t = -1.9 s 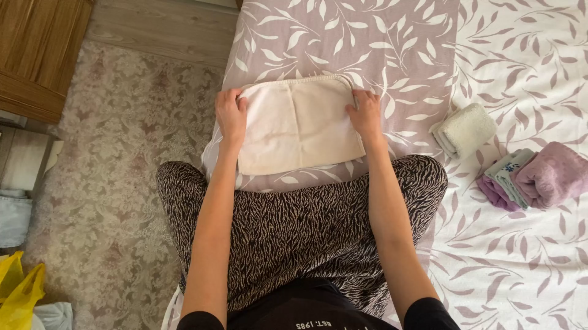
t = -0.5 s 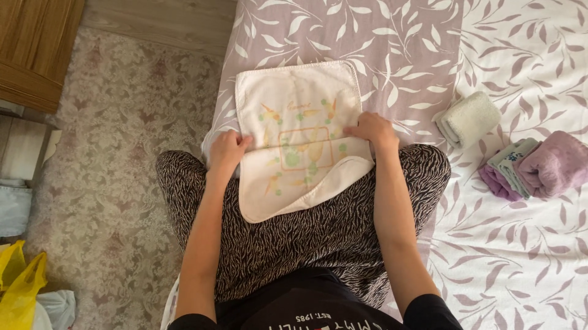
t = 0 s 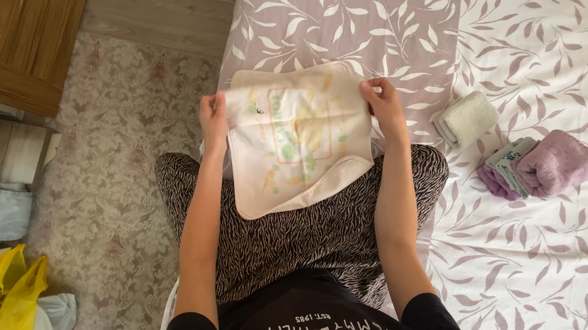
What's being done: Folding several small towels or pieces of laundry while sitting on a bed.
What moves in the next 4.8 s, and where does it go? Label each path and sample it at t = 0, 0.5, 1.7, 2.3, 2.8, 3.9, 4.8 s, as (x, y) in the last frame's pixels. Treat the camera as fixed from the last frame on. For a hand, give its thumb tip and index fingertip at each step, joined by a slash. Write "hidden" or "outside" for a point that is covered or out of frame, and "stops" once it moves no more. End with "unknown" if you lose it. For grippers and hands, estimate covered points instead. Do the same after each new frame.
cream towel with yellow and green print: (299, 136) (296, 137) (304, 113) (296, 114) (292, 115) (293, 110) (296, 109)
left hand: (221, 94)/(223, 99) (252, 142)/(251, 111) (229, 94)/(225, 99) (250, 83)/(225, 69) (282, 160)/(286, 150) (252, 154)/(261, 153) (253, 146)/(265, 140)
right hand: (363, 85)/(363, 86) (347, 136)/(334, 114) (397, 77)/(388, 86) (372, 77)/(386, 64) (329, 158)/(333, 138) (338, 150)/(342, 147) (345, 125)/(357, 111)

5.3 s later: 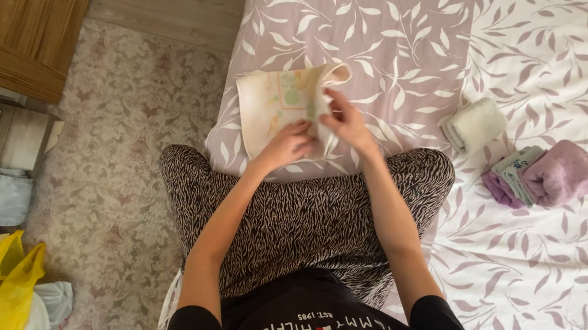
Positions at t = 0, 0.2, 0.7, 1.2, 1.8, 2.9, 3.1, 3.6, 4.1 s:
cream towel with yellow and green print: (287, 108) (285, 111) (275, 115) (267, 114) (276, 120) (273, 122) (276, 123) (280, 164) (295, 140)
left hand: (310, 153)/(313, 138) (270, 106)/(279, 109) (254, 119)/(252, 118) (245, 124)/(240, 124) (280, 105)/(273, 83) (258, 131)/(245, 123) (265, 129)/(255, 126) (282, 158)/(275, 140) (252, 161)/(252, 141)
right hand: (321, 118)/(323, 90) (289, 135)/(283, 111) (310, 116)/(305, 112) (284, 137)/(282, 106) (277, 111)/(286, 82) (301, 120)/(303, 115) (298, 125)/(302, 122) (311, 144)/(311, 105) (321, 111)/(324, 109)

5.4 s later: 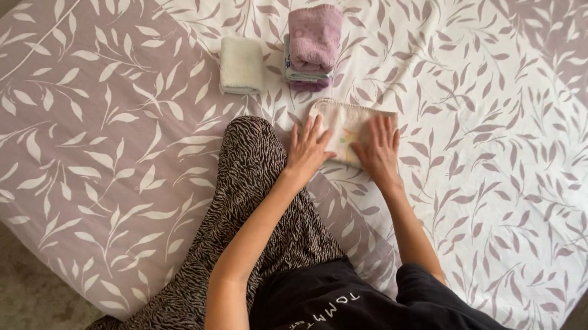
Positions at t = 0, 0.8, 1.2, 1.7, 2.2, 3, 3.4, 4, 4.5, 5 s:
pale green printed towel: (242, 65) (235, 52) (159, 79) (142, 196) (146, 213) (134, 205) (130, 207) (154, 208) (152, 207) (139, 193)
left hand: (338, 146)/(336, 114) (206, 167)/(196, 158) (104, 225)/(104, 214) (95, 256)/(91, 248) (100, 259)/(83, 260) (99, 269)/(67, 277) (92, 275)/(59, 277) (111, 271)/(93, 277) (60, 277)/(53, 275) (66, 266)/(50, 276)
right hand: (356, 143)/(379, 116) (218, 94)/(210, 58) (136, 102)/(116, 88) (123, 213)/(111, 193) (130, 225)/(105, 202) (134, 189)/(123, 179) (132, 185)/(124, 179) (132, 173)/(124, 168) (116, 174)/(121, 175) (121, 169)/(130, 153)

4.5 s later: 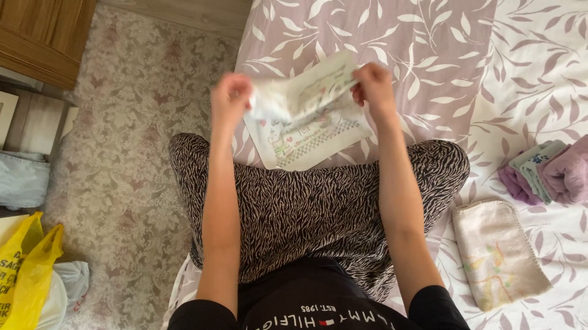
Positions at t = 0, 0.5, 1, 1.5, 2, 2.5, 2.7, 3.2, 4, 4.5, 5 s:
pale green printed towel: (305, 110) (299, 89) (304, 95) (319, 86) (314, 130) (311, 126) (312, 128) (311, 125) (310, 100) stops
left hand: (252, 89)/(251, 83) (254, 86)/(239, 78) (271, 110)/(265, 107) (249, 34)/(237, 26) (263, 150)/(264, 147) (274, 100)/(271, 86) (276, 101)/(275, 84) (275, 94)/(267, 82) (262, 63)/(261, 59) (318, 112)/(306, 86) (320, 118)/(311, 95)
right hand: (355, 76)/(355, 80) (345, 72)/(361, 70) (346, 79)/(343, 71) (420, 39)/(420, 41) (374, 160)/(373, 154) (346, 107)/(347, 90) (353, 109)/(354, 87) (353, 97)/(353, 84) (365, 69)/(372, 55) (345, 95)/(372, 75) (335, 104)/(347, 90)

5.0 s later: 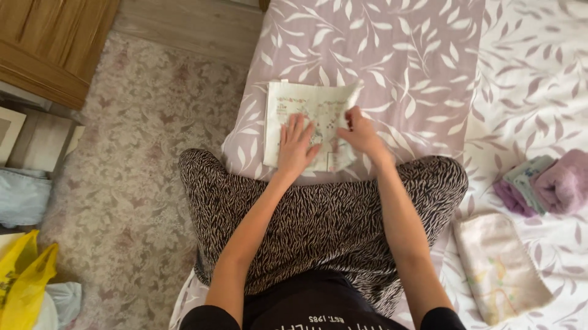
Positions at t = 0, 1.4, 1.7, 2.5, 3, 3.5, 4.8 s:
pale green printed towel: (311, 125) (296, 120) (301, 143) (339, 154) (463, 230) outside (529, 269)
left hand: (322, 144)/(313, 122) (286, 133)/(270, 125) (290, 138)/(275, 127) (321, 146)/(326, 128) (448, 194)/(440, 176) (542, 216)/(549, 218) (477, 228)/(489, 233)
right hand: (336, 131)/(347, 117) (307, 159)/(293, 147) (304, 180)/(291, 170) (352, 161)/(349, 137) (510, 272)/(476, 237) (576, 322)/outside (512, 300)/(520, 289)

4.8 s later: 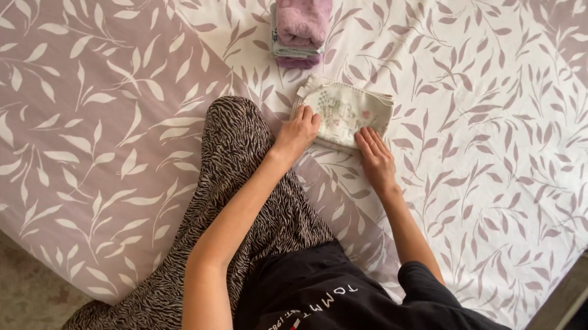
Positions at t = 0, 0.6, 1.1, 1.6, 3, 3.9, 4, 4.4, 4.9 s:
fluffy pink towel: (303, 20) (303, 20) (302, 4) (158, 120) (126, 192) (151, 202) (149, 204) (146, 205) (145, 205)
left hand: (299, 123)/(309, 116) (295, 126)/(304, 114) (279, 111)/(274, 100) (143, 156)/(126, 138) (91, 241)/(86, 242) (139, 218)/(134, 223) (141, 221)/(136, 223) (119, 228)/(116, 229) (105, 236)/(103, 242)
right hand: (364, 143)/(357, 132) (346, 107)/(360, 87) (313, 20)/(303, 8) (181, 124)/(170, 97) (155, 153)/(142, 150) (158, 174)/(151, 159) (159, 175)/(152, 169) (144, 169)/(136, 168) (142, 165)/(140, 161)

